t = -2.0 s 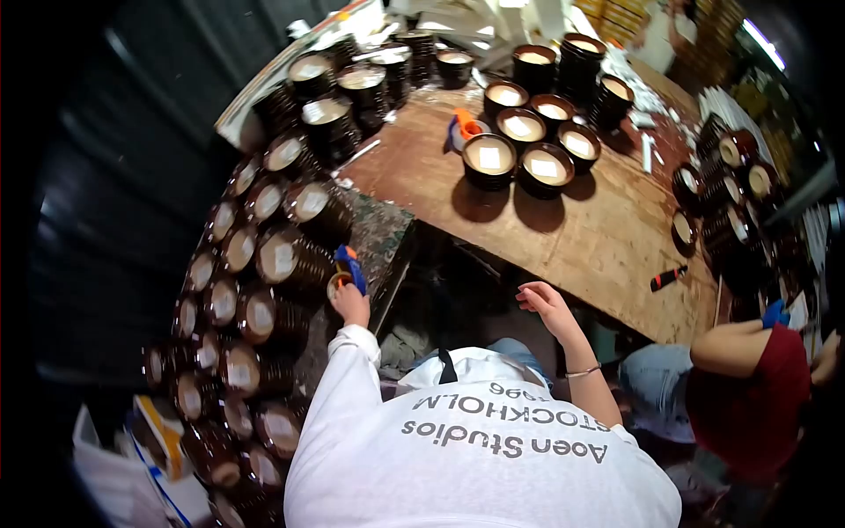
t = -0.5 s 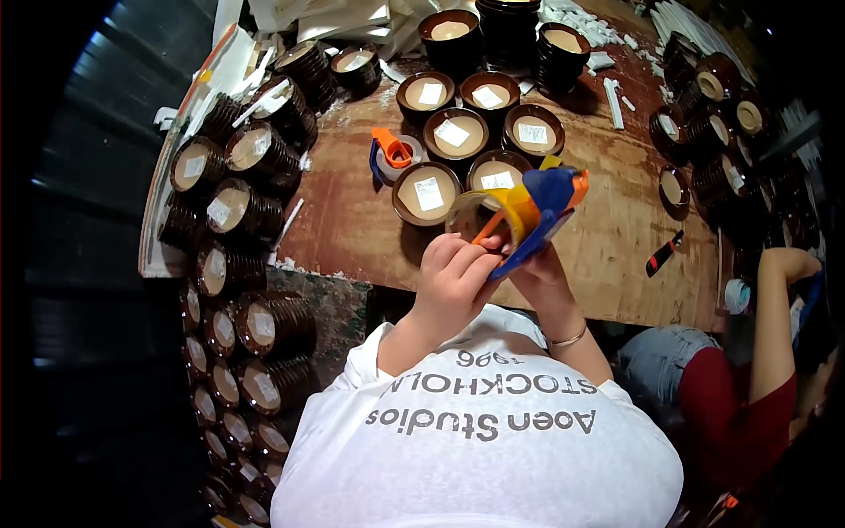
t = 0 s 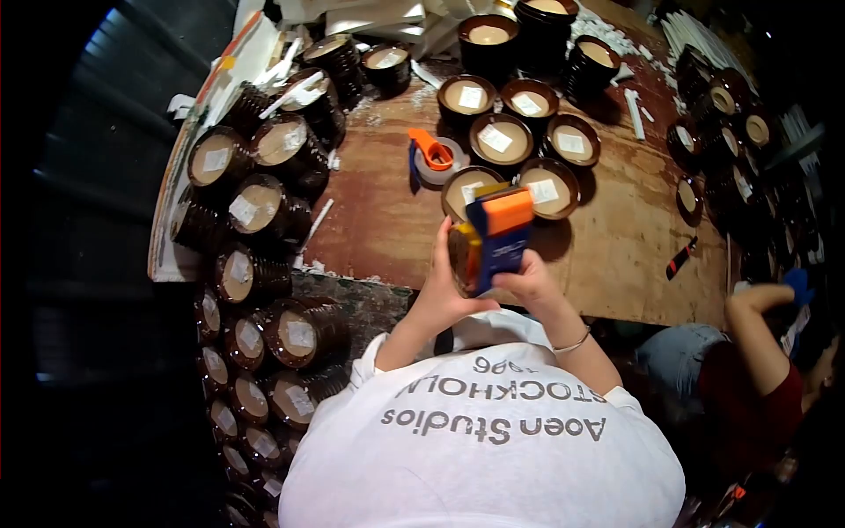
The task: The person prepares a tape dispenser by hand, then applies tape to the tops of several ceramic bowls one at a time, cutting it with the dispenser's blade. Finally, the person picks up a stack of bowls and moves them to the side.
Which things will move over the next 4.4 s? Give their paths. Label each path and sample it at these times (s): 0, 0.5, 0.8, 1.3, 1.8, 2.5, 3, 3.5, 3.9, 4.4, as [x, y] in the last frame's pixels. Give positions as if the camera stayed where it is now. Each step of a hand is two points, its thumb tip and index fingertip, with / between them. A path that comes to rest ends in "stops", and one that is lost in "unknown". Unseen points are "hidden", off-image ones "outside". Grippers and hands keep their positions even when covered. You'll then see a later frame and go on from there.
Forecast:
blue, yellow and orange tape dispenser with spent roll: [494, 239] [387, 334] [377, 355] [363, 386] [348, 381] hidden hidden hidden hidden hidden
blue and orange tape dispenser: [426, 150] [426, 150] [423, 146] [428, 146] [429, 147] [483, 190] [600, 269] [657, 320] [645, 296] [638, 289]
clear tape roll with red core: [438, 160] [438, 160] [441, 155] [447, 154] [449, 154] [442, 244] [560, 295] [605, 290] [584, 261] [564, 248]
left hand: [499, 303]/[452, 223] [405, 353]/[359, 341] unknown
right hand: [493, 277]/[482, 255] [414, 197]/[424, 187] [408, 178]/[421, 159] [409, 180]/[429, 162] [416, 170]/[429, 162] [507, 274]/[454, 234] [646, 344]/[584, 303] [658, 298]/[625, 295] [642, 263]/[605, 254] [622, 248]/[586, 232]

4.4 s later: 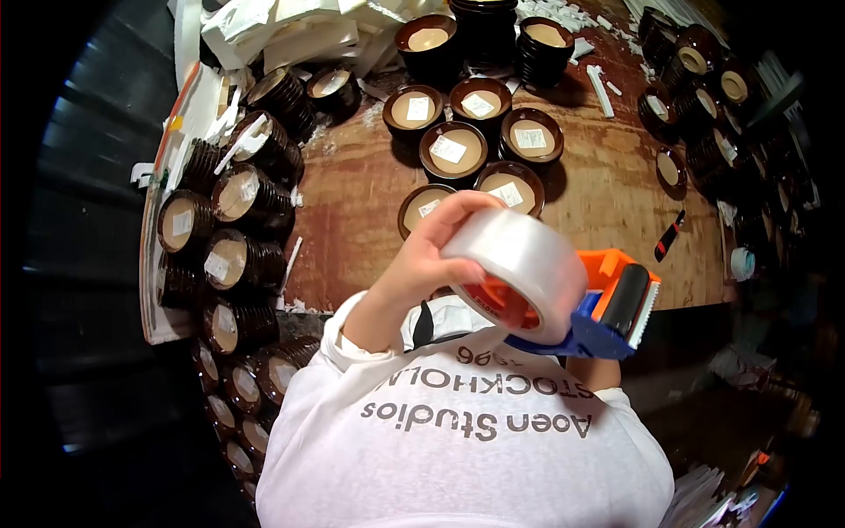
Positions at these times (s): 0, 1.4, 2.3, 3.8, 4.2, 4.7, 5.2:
blue and orange tape dispenser: [605, 308] [560, 337] [520, 333] [532, 330] [535, 315] [575, 330] [562, 322]
clear tape roll with red core: [515, 275] [480, 284] [468, 285] [486, 251] [480, 254] [500, 269] [478, 275]
left hand: [481, 278]/[499, 206] [438, 314]/[472, 227] [459, 331]/[490, 248] [453, 232]/[479, 217] [465, 248]/[466, 181] [468, 273]/[474, 205] [476, 301]/[482, 199]
right hand: [576, 271]/[539, 253] [521, 308]/[494, 304] [504, 342]/[481, 283] [506, 289]/[480, 259] [507, 279]/[485, 256] [505, 294]/[494, 281] [506, 306]/[492, 287]

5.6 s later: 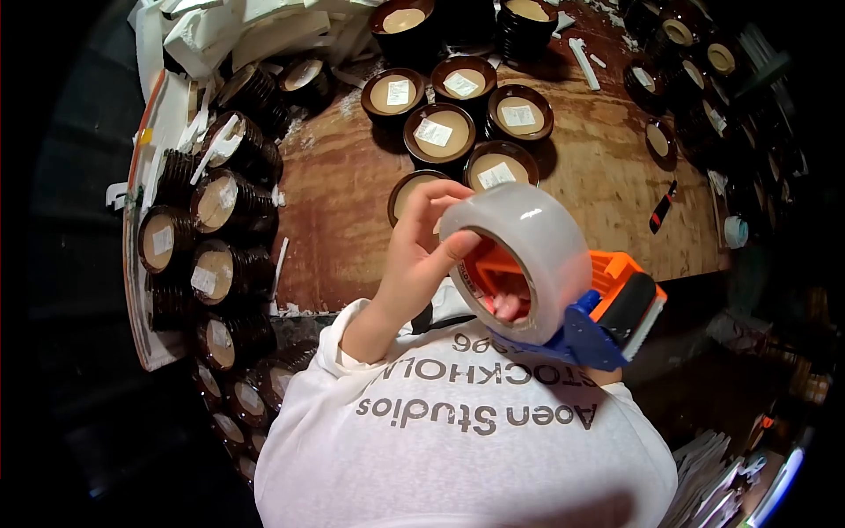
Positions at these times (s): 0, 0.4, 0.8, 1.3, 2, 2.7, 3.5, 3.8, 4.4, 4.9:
blue and orange tape dispenser: [605, 313] [537, 330] [530, 349] [534, 367] [505, 362] [555, 313] [519, 366] [518, 365] [499, 370] [560, 335]
clear tape roll with red core: [516, 264] [507, 240] [502, 249] [516, 253] [494, 252] [505, 259] [500, 264] [501, 265] [488, 265] [500, 264]
left hand: [484, 248]/[472, 192] [465, 212]/[489, 210] [459, 229]/[446, 166] [486, 318]/[496, 194] [445, 228]/[482, 168] [469, 244]/[492, 206] [459, 233]/[464, 177] [468, 261]/[497, 205] [463, 254]/[470, 187] [459, 232]/[442, 208]
right hand: [548, 280]/[506, 268] [505, 327]/[497, 241] [506, 286]/[490, 276] [516, 334]/[496, 299] [499, 340]/[492, 300] [533, 313]/[500, 268] [502, 329]/[478, 283] [497, 343]/[475, 281] [494, 355]/[481, 321] [516, 301]/[478, 287]

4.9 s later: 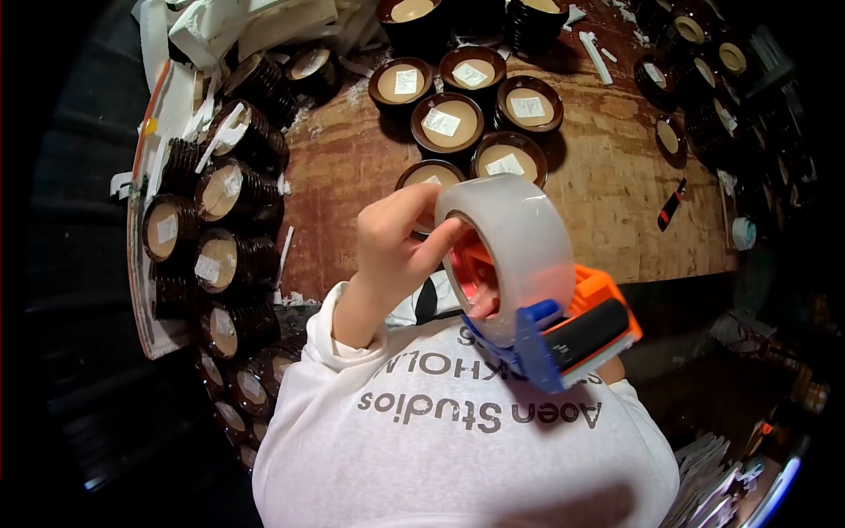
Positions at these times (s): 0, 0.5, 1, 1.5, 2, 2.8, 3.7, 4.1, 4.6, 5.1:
blue and orange tape dispenser: [565, 331] [564, 343] [563, 324] [588, 232] [559, 209] [593, 184] [528, 248] [541, 259] stops
clear tape roll with red core: [506, 256] [525, 242] [534, 228] [514, 241] [488, 220] [470, 204] [497, 173] [491, 176] [504, 184] [511, 193]
left hand: [465, 223]/[448, 198] [476, 209]/[470, 237] [485, 214]/[483, 261] [469, 194]/[492, 184] [442, 177]/[474, 176] [427, 192]/[463, 201] [449, 187]/[504, 193] [449, 197]/[506, 204] [461, 214]/[510, 244] [487, 212]/[462, 183]
right hand: [522, 295]/[483, 279] [496, 297]/[479, 289] [500, 300]/[478, 265] [611, 265]/[528, 227] [619, 218]/[531, 200] [622, 188]/[602, 176] [516, 261]/[527, 238] [538, 203]/[527, 177] [536, 179]/[513, 169] [548, 194]/[512, 173]

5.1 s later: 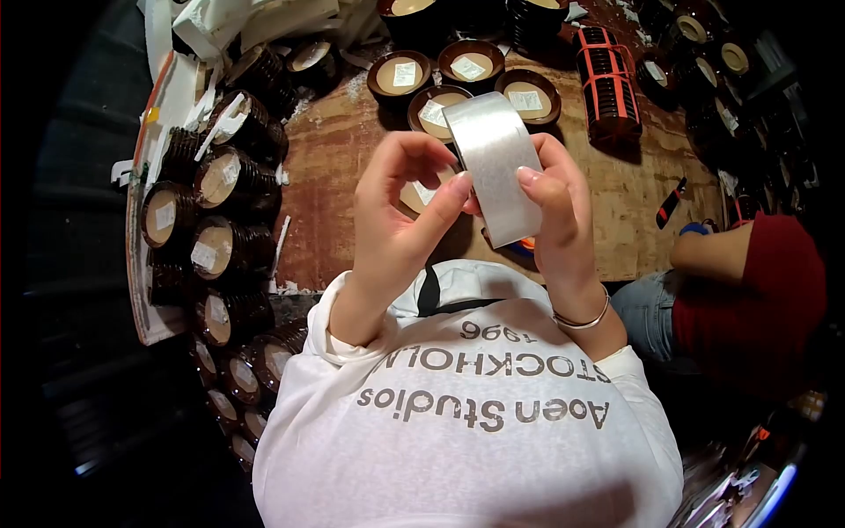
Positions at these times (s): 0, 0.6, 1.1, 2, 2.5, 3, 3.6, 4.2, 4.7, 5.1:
clear tape roll with red core: [494, 169] [468, 267] [469, 275] [474, 280] [477, 290] [504, 273] [479, 264] [481, 266] [470, 261] [462, 260]
left hand: [469, 188]/[445, 159] [461, 251]/[456, 231] [467, 245]/[451, 246] [444, 257]/[458, 248] [463, 274]/[475, 251] [445, 271]/[483, 246] [429, 184]/[454, 228] [427, 181]/[460, 222] [416, 193]/[461, 204] [410, 219]/[467, 223]
right hand: [529, 167]/[497, 152] [490, 248]/[469, 246] [503, 255]/[465, 255] [505, 263]/[473, 267] [516, 280]/[487, 270] [604, 228]/[522, 228] [534, 247]/[502, 257] [529, 242]/[488, 253] [533, 257]/[463, 249] [527, 269]/[453, 232]

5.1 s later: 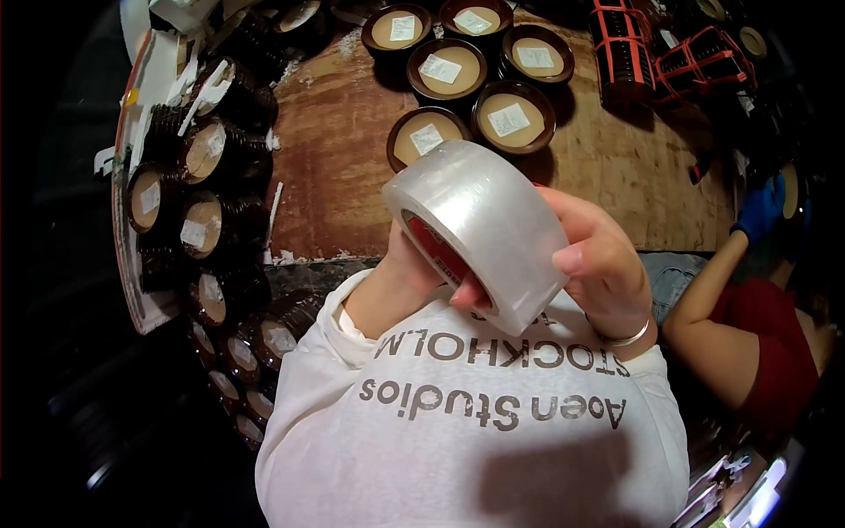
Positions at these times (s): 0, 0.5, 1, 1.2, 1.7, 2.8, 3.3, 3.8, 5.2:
clear tape roll with red core: [477, 236] [464, 201] [481, 197] [481, 182] [490, 135] [515, 146] [509, 179] [497, 169] [508, 172]
left hand: [413, 185]/[479, 189] [421, 186]/[473, 179] [453, 161]/[464, 103] [451, 127]/[467, 122] [437, 107]/[477, 125] [521, 241]/[496, 168] [509, 268]/[495, 190] [514, 261]/[488, 192] [520, 195]/[514, 159]
right hand: [568, 264]/[469, 207] [555, 262]/[484, 181] [546, 188]/[481, 170] [548, 173]/[487, 151] [529, 172]/[489, 129] [585, 121]/[549, 119] [567, 180]/[573, 149] [548, 200]/[570, 129] [495, 248]/[521, 228]

